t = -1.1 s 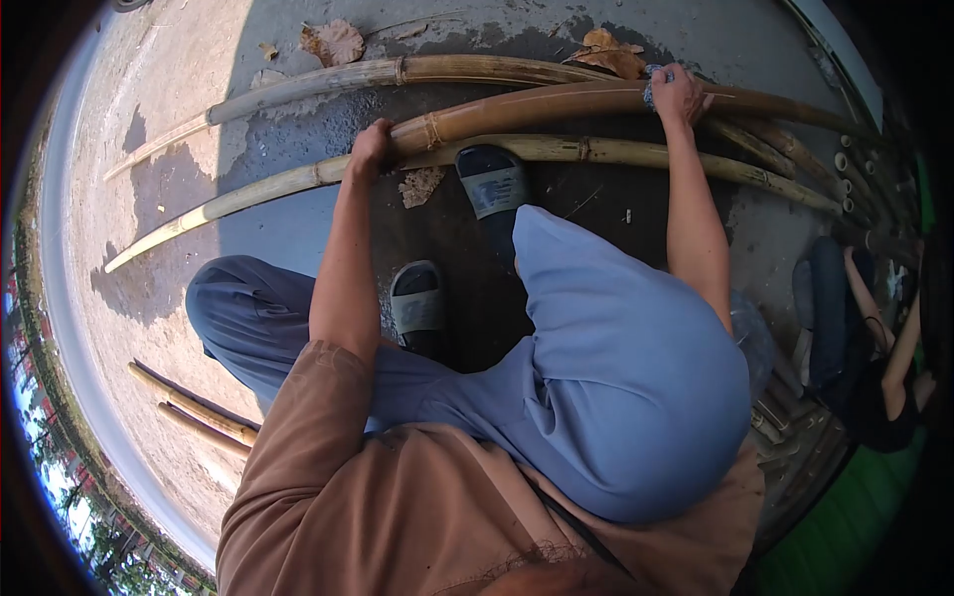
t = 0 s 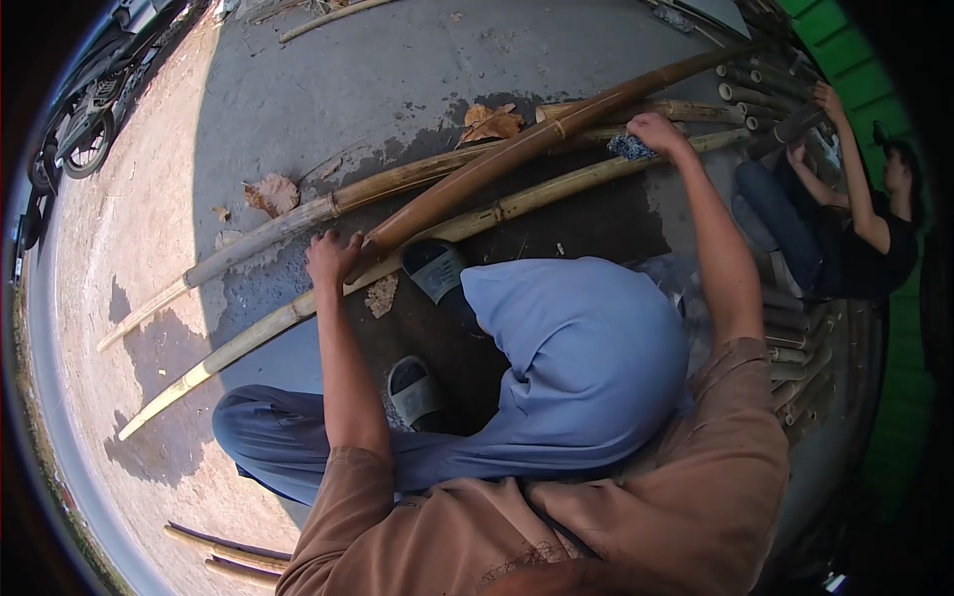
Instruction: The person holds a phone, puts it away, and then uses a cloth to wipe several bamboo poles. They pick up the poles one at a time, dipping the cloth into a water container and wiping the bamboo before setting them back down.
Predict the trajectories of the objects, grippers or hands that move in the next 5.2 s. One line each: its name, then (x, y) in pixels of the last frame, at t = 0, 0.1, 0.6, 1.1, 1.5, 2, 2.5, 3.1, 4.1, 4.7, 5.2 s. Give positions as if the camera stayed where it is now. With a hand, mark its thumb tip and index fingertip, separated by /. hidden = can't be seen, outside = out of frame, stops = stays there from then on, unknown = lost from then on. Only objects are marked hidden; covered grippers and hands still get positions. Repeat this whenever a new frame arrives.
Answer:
brown bamboo pole: (484, 170) (490, 163) (462, 188) (450, 186) (441, 189) (447, 191) (462, 195) (448, 201) (462, 182) stops
blue patterned cloth: (629, 146) (669, 196) (690, 322) hidden hidden hidden (698, 315) (740, 178) (391, 214) (378, 252) (408, 203)
left hand: (365, 241)/(342, 230) (398, 231)/(369, 205) (361, 284)/(351, 249) (335, 304)/(318, 274) (362, 272)/(342, 247) (356, 269)/(343, 249) (364, 279)/(345, 255) (351, 270)/(348, 257) (389, 272)/(359, 251) stops
right hand: (627, 130)/(630, 136) (667, 177)/(662, 184) (688, 323)/(681, 325) (641, 304)/(641, 298) (682, 297)/(682, 286) (709, 309)/(715, 281) (682, 318)/(705, 307) (727, 171)/(761, 164) (393, 222)/(396, 216) (381, 242)/(374, 228) (410, 201)/(407, 190)

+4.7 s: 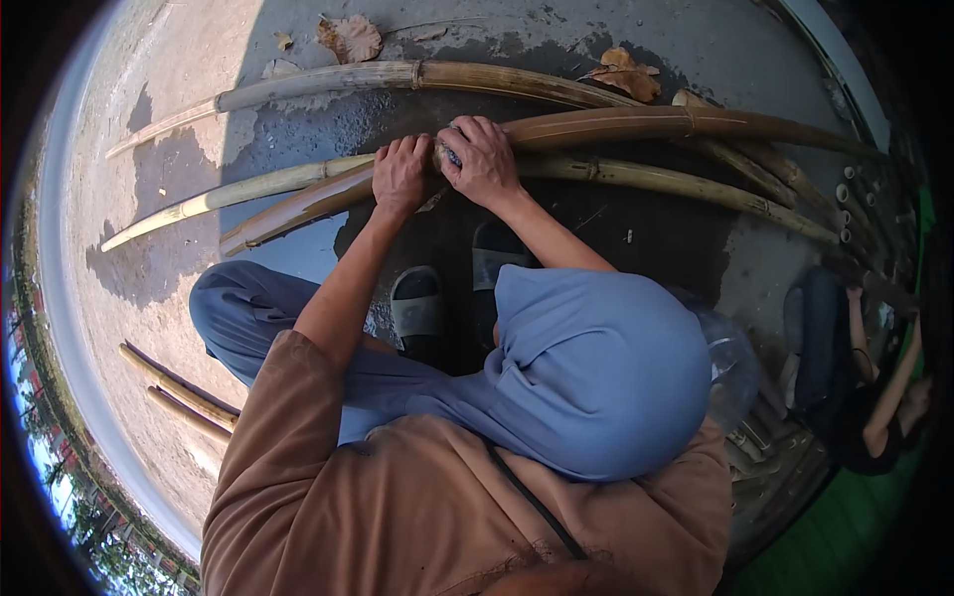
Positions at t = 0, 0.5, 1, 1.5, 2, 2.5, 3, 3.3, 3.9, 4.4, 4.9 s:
brown bamboo pole: (574, 128) (576, 128) (568, 128) (572, 127) (561, 138) (561, 141) (562, 138) (552, 135) (545, 131) (562, 126) (563, 124)
blue patterned cloth: (452, 155) (510, 115) (668, 97) (560, 91) (562, 104) (480, 144) (446, 136) (616, 103) (564, 97) (533, 105) (501, 115)
left hand: (443, 173)/(427, 138) (442, 175)/(430, 140) (442, 176)/(428, 143) (441, 174)/(432, 139) (439, 178)/(428, 136) (440, 180)/(425, 140) (440, 175)/(424, 140) (436, 175)/(421, 140) (434, 168)/(421, 129) (435, 161)/(423, 109) (433, 159)/(421, 111)
right hand: (460, 145)/(459, 127) (512, 115)/(515, 101) (647, 90)/(653, 83) (551, 96)/(561, 86) (552, 105)/(563, 95) (482, 140)/(485, 127) (452, 133)/(455, 120) (598, 102)/(607, 93) (556, 100)/(563, 90) (443, 144)/(444, 131) (506, 115)/(508, 100)

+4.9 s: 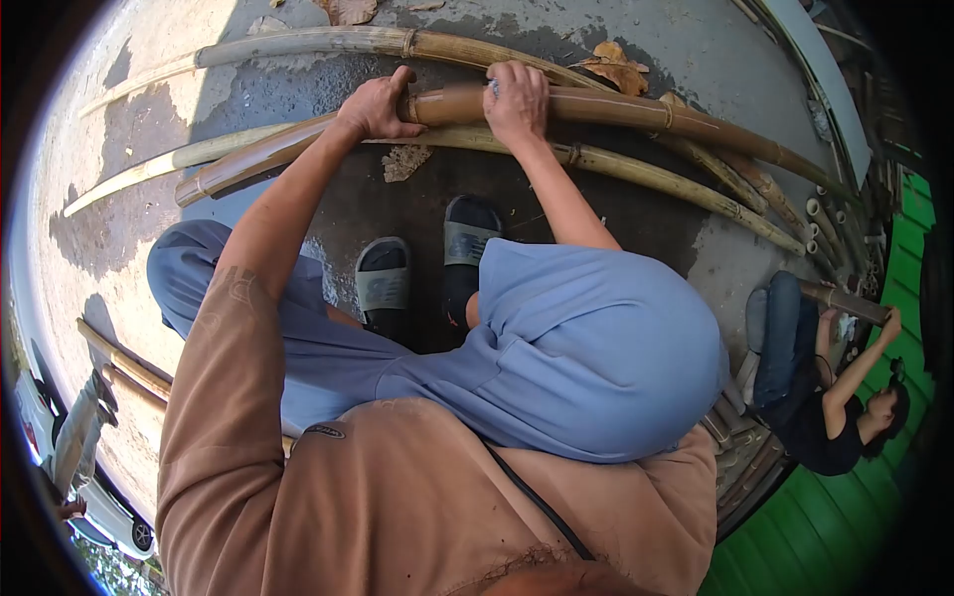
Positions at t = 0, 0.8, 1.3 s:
brown bamboo pole: (555, 104) (544, 115) (540, 120)
blue patterned cloth: (493, 88) (591, 83) (603, 94)
left hand: (417, 126)/(411, 77) (408, 145)/(418, 101) (408, 149)/(414, 99)
right hand: (498, 88)/(502, 75) (579, 86)/(588, 72) (588, 92)/(600, 83)

